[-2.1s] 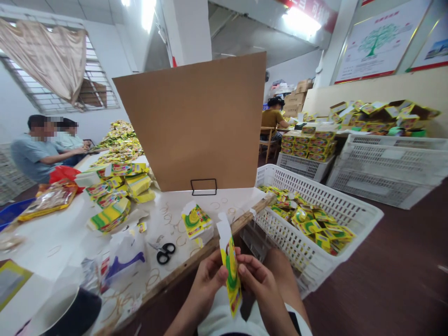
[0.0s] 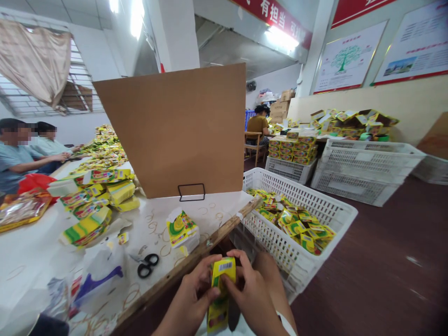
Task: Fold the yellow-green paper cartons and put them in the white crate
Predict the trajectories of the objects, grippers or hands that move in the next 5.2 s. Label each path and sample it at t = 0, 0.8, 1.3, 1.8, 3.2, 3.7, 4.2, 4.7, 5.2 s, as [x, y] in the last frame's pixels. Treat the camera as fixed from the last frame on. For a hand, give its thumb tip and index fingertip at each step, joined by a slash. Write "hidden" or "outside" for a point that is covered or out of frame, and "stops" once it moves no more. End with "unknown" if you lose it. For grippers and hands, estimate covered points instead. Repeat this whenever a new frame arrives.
yellow-green paper carton: [221, 293] [276, 178] hidden hidden hidden hidden hidden hidden hidden
yellow-green paper carton: [181, 228] [181, 228] [179, 224] [219, 266] [201, 304] [203, 283] [210, 285] [213, 309] [212, 309]
left hand: [222, 291]/[223, 259] [186, 241]/[183, 222] [178, 234]/[184, 231] [208, 275]/[206, 244] [205, 281]/[219, 289] [202, 270]/[208, 260] [206, 286]/[199, 250] [210, 308]/[207, 283] [211, 308]/[205, 264]
right hand: [224, 276]/[225, 257] [263, 247]/[265, 237] [238, 258]/[232, 258] [230, 269]/[228, 261] [222, 282]/[221, 286] [211, 285]/[207, 275] [221, 278]/[222, 252] [224, 278]/[216, 275] [224, 278]/[220, 286]

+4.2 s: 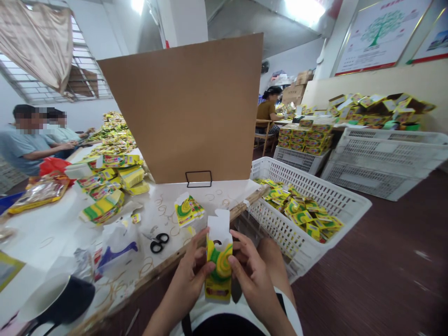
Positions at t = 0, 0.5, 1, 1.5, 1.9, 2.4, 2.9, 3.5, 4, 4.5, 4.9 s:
yellow-green paper carton: [219, 262] [223, 282] [222, 282] [222, 279] [223, 277] [226, 270] [319, 206] hidden hidden hidden hidden
yellow-green paper carton: [188, 210] [188, 210] [188, 210] [188, 210] [188, 210] [188, 210] [188, 208] [223, 262] [216, 260] [214, 260] [220, 254]
left hand: [216, 263]/[208, 231] [220, 281]/[216, 260] [221, 281]/[214, 244] [223, 274]/[223, 250] [224, 273]/[224, 247] [218, 258]/[217, 238] [185, 217]/[188, 218] [214, 259]/[218, 236] [212, 260]/[219, 238] [215, 254]/[219, 244] [218, 267]/[208, 230]
right hand: [230, 256]/[230, 234] [233, 257]/[225, 254] [233, 257]/[228, 264] [229, 261]/[225, 246] [229, 265]/[227, 247] [242, 246]/[244, 243] [245, 243]/[243, 241] [231, 256]/[226, 252] [223, 257]/[222, 250] [219, 260]/[220, 258] [230, 258]/[232, 231]

